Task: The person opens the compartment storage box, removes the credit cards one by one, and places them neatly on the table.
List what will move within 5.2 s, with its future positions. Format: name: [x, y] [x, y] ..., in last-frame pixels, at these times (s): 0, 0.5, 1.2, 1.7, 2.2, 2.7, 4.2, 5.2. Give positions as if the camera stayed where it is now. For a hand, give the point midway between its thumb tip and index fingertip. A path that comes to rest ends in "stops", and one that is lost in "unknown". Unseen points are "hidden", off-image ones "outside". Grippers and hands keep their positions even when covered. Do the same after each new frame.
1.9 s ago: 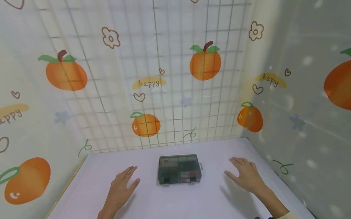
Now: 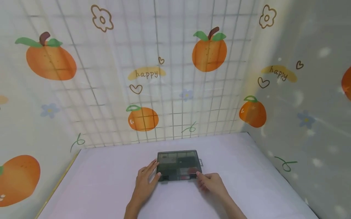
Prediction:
right hand: [196, 177] [192, 177] [192, 176] [192, 176] [193, 178] [192, 180] [165, 178] [170, 182]

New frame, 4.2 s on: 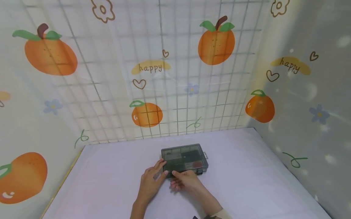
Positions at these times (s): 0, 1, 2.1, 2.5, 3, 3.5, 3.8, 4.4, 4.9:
right hand: [171, 175] [176, 180] [203, 164] [204, 164] [204, 160] [204, 154] [203, 149] [203, 139] [201, 130]

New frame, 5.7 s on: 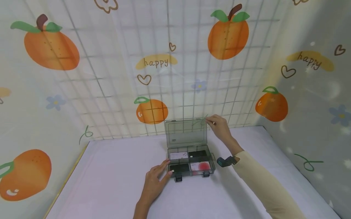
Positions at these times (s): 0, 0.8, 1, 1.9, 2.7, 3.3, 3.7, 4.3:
right hand: [204, 120] [202, 121] [202, 124] [204, 132] [208, 145] [195, 160] [189, 165] [189, 166]

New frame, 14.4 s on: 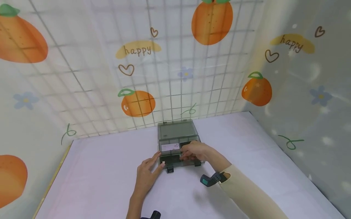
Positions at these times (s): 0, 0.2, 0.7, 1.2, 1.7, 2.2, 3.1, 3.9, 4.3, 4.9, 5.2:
black credit card: [171, 159] [171, 159] [171, 159] [171, 159] [169, 160] [168, 158] [170, 156] [180, 148] [180, 159] [175, 173] [175, 176]
right hand: [179, 152] [180, 152] [181, 152] [180, 152] [180, 152] [177, 154] [173, 153] [186, 146] [188, 157] [182, 170] [182, 173]

